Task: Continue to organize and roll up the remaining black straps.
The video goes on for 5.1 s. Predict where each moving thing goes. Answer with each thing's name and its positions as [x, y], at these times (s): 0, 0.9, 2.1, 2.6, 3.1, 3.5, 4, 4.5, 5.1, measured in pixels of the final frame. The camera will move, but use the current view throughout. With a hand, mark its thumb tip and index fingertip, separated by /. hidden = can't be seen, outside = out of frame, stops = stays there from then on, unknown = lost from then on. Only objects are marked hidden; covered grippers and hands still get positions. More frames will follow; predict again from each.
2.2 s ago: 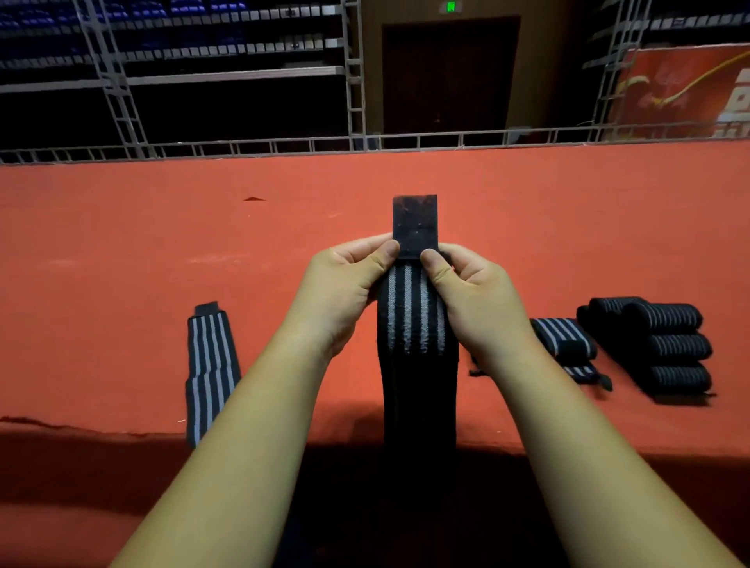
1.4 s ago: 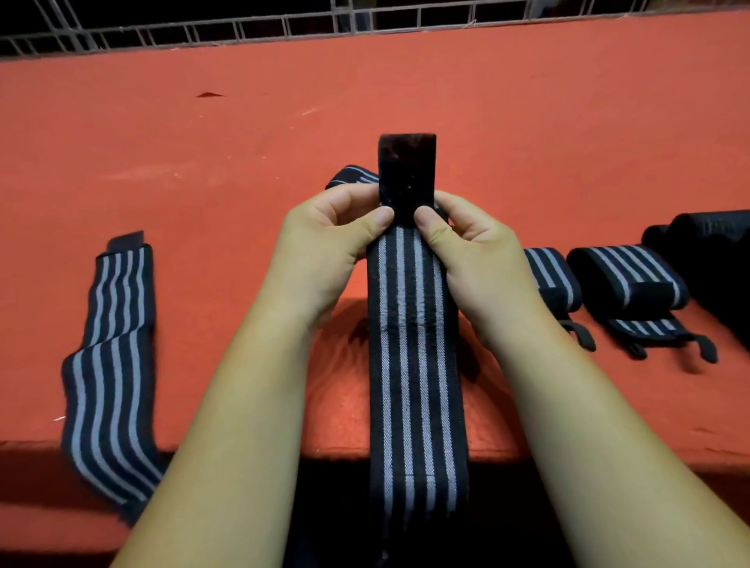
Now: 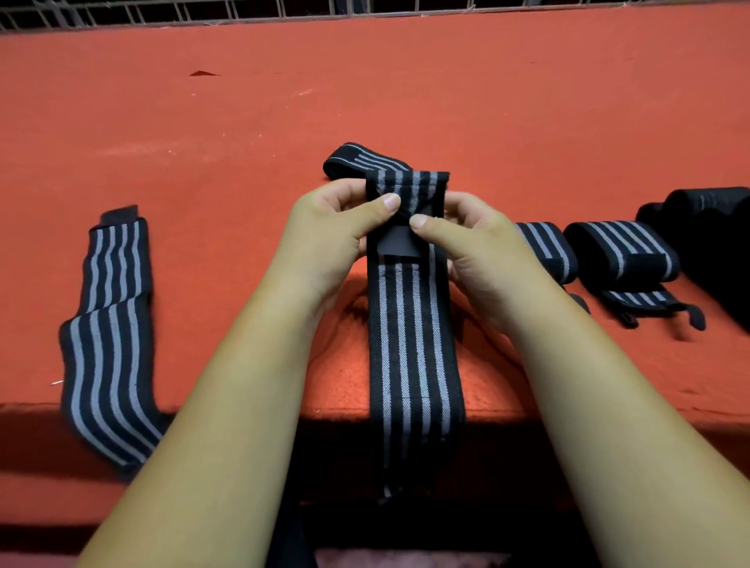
black strap with grey stripes: [410, 310] [413, 309] [421, 324] [419, 319] [406, 305] [408, 298] [414, 289] [415, 277] [404, 253]
left hand: [391, 209]/[396, 197] [386, 232]/[388, 212] [409, 180]/[409, 211] unknown
right hand: [414, 224]/[414, 207] [409, 227]/[405, 222] [435, 232]/[434, 194] [436, 219]/[452, 182] [416, 200]/[388, 235] [428, 202]/[403, 231] [442, 197]/[411, 214] [428, 237]/[413, 207] [412, 222]/[413, 203]

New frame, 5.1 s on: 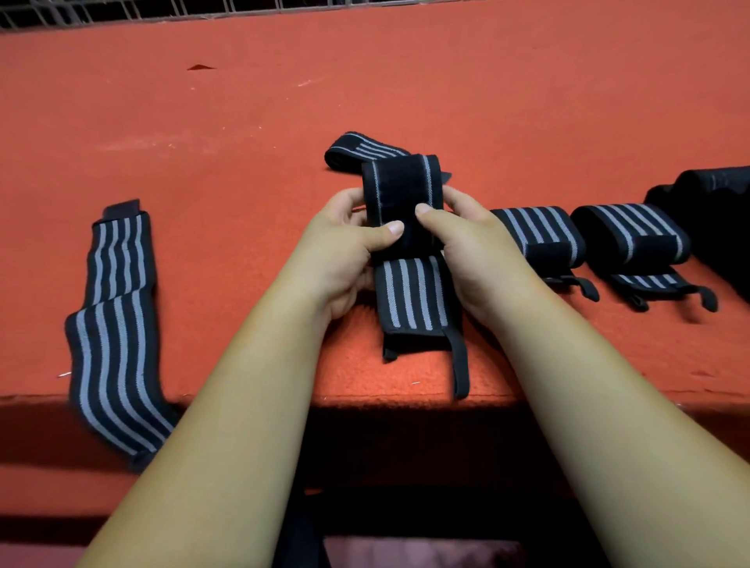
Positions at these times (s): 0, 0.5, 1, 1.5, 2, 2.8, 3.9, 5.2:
black strap with grey stripes: [409, 240] [416, 220] [423, 208] [445, 223] [429, 237] [440, 251] stops
black strap with grey stripes: [361, 151] [361, 151] [361, 151] [361, 151] [361, 151] [361, 151] [371, 150] [323, 57]
left hand: [397, 233]/[392, 199] [375, 247]/[396, 197] [408, 199]/[429, 199] [444, 211]/[426, 227] [432, 225]/[399, 221] [412, 169]/[420, 175] [422, 174]/[425, 179] outside
right hand: [417, 208]/[417, 190] [464, 169]/[419, 196] [438, 196]/[423, 189] [459, 219]/[478, 182] [454, 230]/[463, 204] [470, 165]/[444, 173] [456, 214]/[476, 213] [319, 13]/[320, 38]

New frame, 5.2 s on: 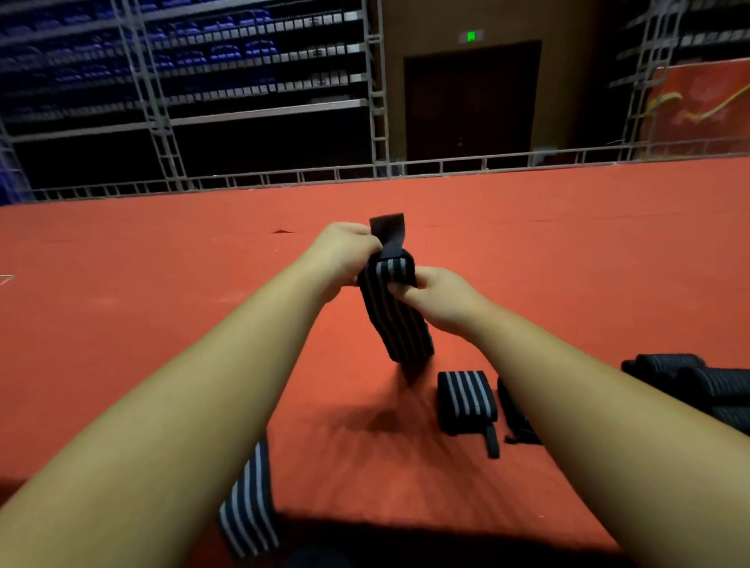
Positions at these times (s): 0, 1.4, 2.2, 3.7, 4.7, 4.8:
black strap with grey stripes: [395, 305] [259, 451] [266, 465] [365, 325] [475, 364] [476, 374]
black strap with grey stripes: [251, 498] hidden [265, 467] [351, 349] [486, 389] [484, 395]
left hand: [369, 258]/[378, 257] [208, 331]/[210, 328] [231, 360]/[224, 357] [333, 127]/[321, 114] [441, 180]/[441, 191] [441, 211]/[441, 222]
right hand: [395, 287]/[393, 293] [238, 396]/[255, 387] [249, 370]/[250, 367] [385, 85]/[355, 120] [491, 193]/[458, 211] [488, 227]/[457, 238]

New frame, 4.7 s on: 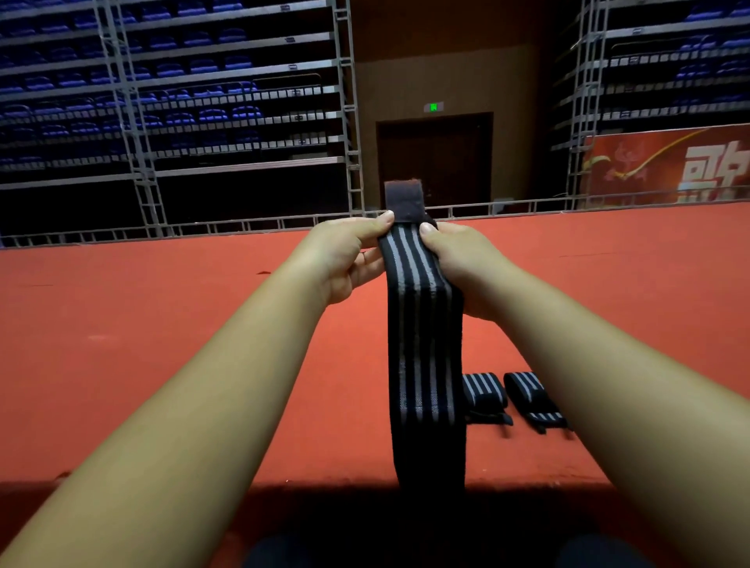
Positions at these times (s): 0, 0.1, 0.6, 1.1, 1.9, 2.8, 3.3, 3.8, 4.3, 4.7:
black strap with grey stripes: [424, 340] [426, 349] [412, 390] [416, 414] [415, 419] [413, 403] [414, 405] [420, 411] [421, 408] [422, 405]
black strap with grey stripes: [424, 340] [426, 349] [414, 390] [416, 414] [415, 419] [413, 403] [414, 405] [419, 411] [421, 408] [422, 405]
left hand: [393, 219]/[395, 226] [395, 238]/[396, 246] [397, 324]/[400, 320] [397, 353]/[407, 344] [410, 363]/[412, 363] [399, 357]/[400, 349] [401, 351]/[401, 342] [397, 362]/[412, 346] [414, 329]/[418, 344] [416, 362]/[416, 351]
right hand: [424, 226]/[405, 238] [425, 247]/[407, 255] [419, 326]/[410, 314] [433, 352]/[416, 342] [420, 352]/[421, 333] [415, 355]/[411, 359] [441, 332]/[407, 352] [424, 351]/[408, 356] [426, 343]/[431, 328] [430, 346]/[424, 337]

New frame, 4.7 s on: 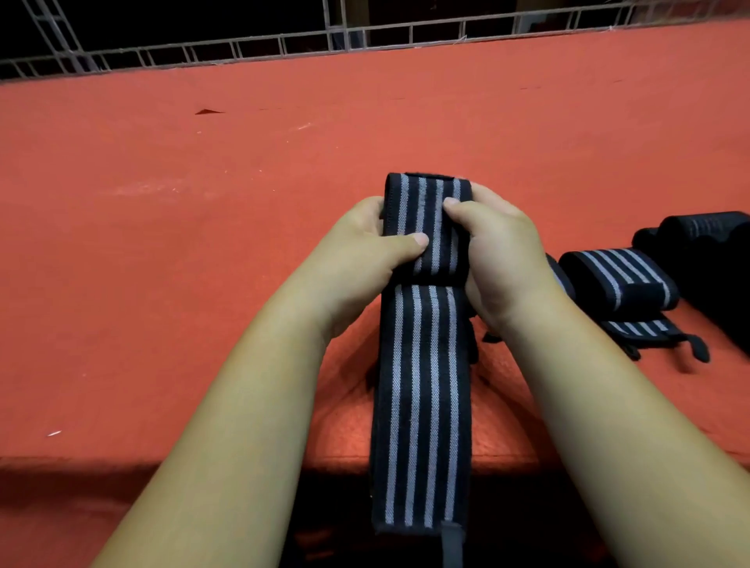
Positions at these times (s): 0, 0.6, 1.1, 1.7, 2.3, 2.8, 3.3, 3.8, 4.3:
black strap with grey stripes: [466, 337] [466, 337] [466, 337] [466, 337] [466, 337] [466, 337] [466, 337] [466, 337] [433, 293]
black strap with grey stripes: [424, 322] [420, 297] [419, 297] [428, 278] [420, 257] [406, 227] [435, 232] [434, 220] [366, 260]
black strap with grey stripes: [424, 322] [420, 297] [419, 297] [428, 278] [420, 257] [406, 227] [435, 232] [434, 220] [366, 260]
left hand: [416, 244]/[417, 222] [387, 232]/[390, 189] [383, 246]/[399, 198] [414, 164]/[398, 184] [408, 223]/[415, 218] [383, 231]/[371, 187] [392, 249]/[407, 209] [430, 210]/[433, 211] [351, 254]/[361, 256]
right hand: [446, 211]/[434, 195] [423, 226]/[417, 197] [473, 178]/[398, 230] [446, 230]/[419, 205] [439, 206]/[423, 204] [439, 202]/[414, 231] [455, 207]/[434, 218] [457, 232]/[439, 219] [445, 264]/[451, 278]

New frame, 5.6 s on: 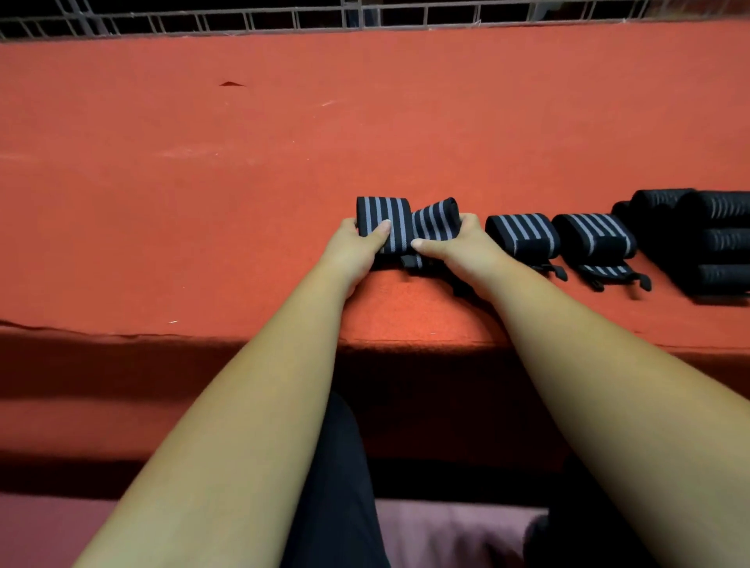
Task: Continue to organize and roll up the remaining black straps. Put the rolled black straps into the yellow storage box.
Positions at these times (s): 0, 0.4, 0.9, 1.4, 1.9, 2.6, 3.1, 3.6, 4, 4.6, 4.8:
black strap with grey stripes: [437, 225] [433, 227] [446, 160] outside outside outside outside outside outside outside outside
black strap with grey stripes: [383, 226] [384, 215] [387, 151] outside outside outside outside outside outside outside outside
black strap with grey stripes: [383, 226] [384, 215] [387, 151] outside outside outside outside outside outside outside outside
left hand: [394, 225]/[372, 229] [398, 218]/[391, 227] [402, 166]/[389, 189] outside/[624, 17] outside outside outside outside outside outside outside
right hand: [410, 244]/[441, 228] [419, 217]/[420, 233] [426, 172]/[437, 182] [695, 1]/[690, 42] outside outside outside outside outside outside outside

